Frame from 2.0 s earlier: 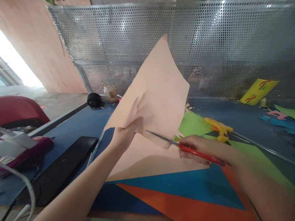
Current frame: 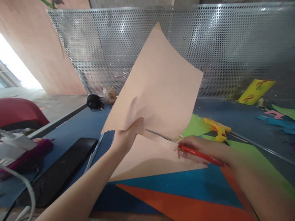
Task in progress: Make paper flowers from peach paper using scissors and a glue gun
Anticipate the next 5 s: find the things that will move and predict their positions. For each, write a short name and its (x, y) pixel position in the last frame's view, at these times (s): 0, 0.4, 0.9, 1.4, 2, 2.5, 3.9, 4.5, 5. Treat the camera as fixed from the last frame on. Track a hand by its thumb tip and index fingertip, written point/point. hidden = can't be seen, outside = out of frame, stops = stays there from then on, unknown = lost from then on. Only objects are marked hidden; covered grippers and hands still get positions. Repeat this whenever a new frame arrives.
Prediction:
large peach paper sheet: (156, 89) (155, 89) (156, 90) (157, 89) (159, 90) (161, 90) (161, 93) (166, 85) (166, 90)
left hand: (144, 117)/(138, 109) (144, 117)/(138, 110) (144, 119)/(137, 111) (144, 118)/(138, 111) (144, 121)/(138, 112) (146, 122)/(138, 111) (132, 111)/(135, 109) (136, 113)/(136, 105) (139, 115)/(137, 105)
right hand: (176, 142)/(180, 156) (176, 147)/(181, 158) (176, 145)/(180, 157) (176, 145)/(180, 159) (175, 156)/(184, 156) (175, 156)/(185, 157) (175, 153)/(184, 156) (174, 153)/(185, 155) (174, 154)/(186, 154)

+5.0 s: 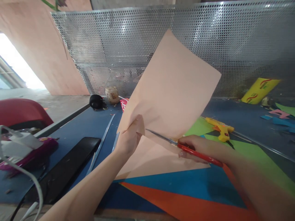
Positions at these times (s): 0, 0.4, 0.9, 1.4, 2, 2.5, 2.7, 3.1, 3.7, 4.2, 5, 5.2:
large peach paper sheet: (168, 90) (170, 90) (171, 91) (174, 90) (174, 91) (168, 90) (160, 97) (153, 107) (163, 116) stops
left hand: (142, 114)/(140, 104) (141, 115)/(140, 104) (143, 116)/(140, 105) (144, 116)/(141, 105) (144, 117)/(146, 109) (145, 116)/(144, 106) (145, 117)/(144, 108) (146, 117)/(147, 109) (147, 118)/(145, 111) (148, 119)/(152, 117) (141, 116)/(148, 109) (139, 115)/(145, 108)

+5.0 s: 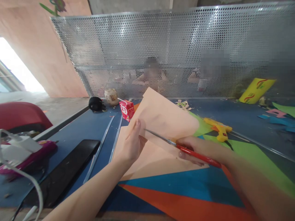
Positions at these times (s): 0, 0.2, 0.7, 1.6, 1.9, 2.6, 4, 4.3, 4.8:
large peach paper sheet: (162, 118) (162, 118) (162, 118) (163, 119) (163, 119) (163, 118) (166, 119) (166, 119) (168, 119)
left hand: (139, 118)/(147, 111) (138, 117)/(143, 110) (138, 117)/(147, 110) (141, 119)/(149, 113) (141, 119)/(149, 113) (143, 119)/(151, 114) (144, 122)/(156, 118) (145, 122)/(154, 117) (146, 123)/(153, 116)

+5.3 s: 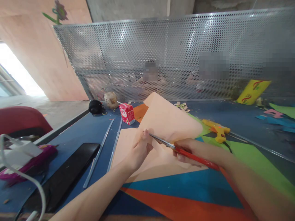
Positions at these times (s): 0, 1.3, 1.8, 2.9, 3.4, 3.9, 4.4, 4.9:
red and yellow handled scissors: (179, 150) (178, 151) (178, 151) (178, 151) (184, 152) (197, 151) (209, 127) (186, 136)
large peach paper sheet: (168, 121) hidden (173, 123) (174, 125) (177, 131) (168, 142) (167, 172) (158, 181)
narrow peach paper strip: (161, 150) hidden (166, 163) (177, 178) (178, 184) (167, 179) (104, 200) (90, 180)
right hand: (174, 159)/(178, 160) (174, 161)/(176, 161) (174, 160)/(176, 161) (175, 161)/(177, 162) (190, 160)/(185, 169) (211, 151)/(191, 167) (224, 120)/(201, 143) (184, 126)/(177, 148)

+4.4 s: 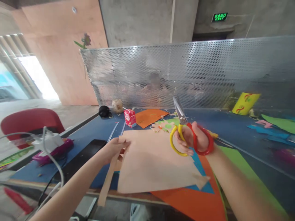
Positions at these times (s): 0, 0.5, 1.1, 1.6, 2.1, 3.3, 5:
red and yellow handled scissors: (185, 128) (172, 135) (175, 131) (177, 127) (188, 122) (179, 128) (175, 133)
large peach paper sheet: (157, 162) (149, 167) (147, 160) (151, 164) (148, 160) (152, 168) (152, 168)
narrow peach paper strip: (109, 177) (101, 161) (191, 202) (148, 145) (146, 122) (141, 149) (140, 113)
left hand: (135, 142)/(131, 145) (128, 128)/(128, 126) (192, 212)/(196, 201) (163, 132)/(162, 134) (149, 114)/(151, 115) (164, 138)/(161, 142) (143, 114)/(144, 116)
right hand: (194, 122)/(180, 139) (171, 127)/(165, 145) (173, 122)/(167, 138) (177, 120)/(170, 129) (187, 115)/(180, 124) (168, 130)/(172, 131) (168, 135)/(172, 137)

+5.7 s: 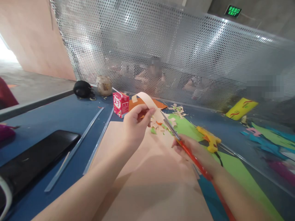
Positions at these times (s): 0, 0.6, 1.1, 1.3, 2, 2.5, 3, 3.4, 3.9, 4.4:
narrow peach paper strip: (148, 101) (150, 103) (151, 104) (152, 104) (153, 105) (155, 108) (157, 108) (157, 109) stops
left hand: (155, 109)/(155, 110) (155, 110)/(155, 110) (156, 110)/(154, 111) (156, 111)/(154, 111) (158, 112)/(157, 112) (161, 114)/(157, 118) (162, 117)/(157, 122) (161, 117)/(157, 123) stops
right hand: (171, 148)/(176, 148) (170, 148)/(178, 150) (170, 148)/(179, 150) (170, 147)/(179, 150) (170, 144)/(179, 150) stops

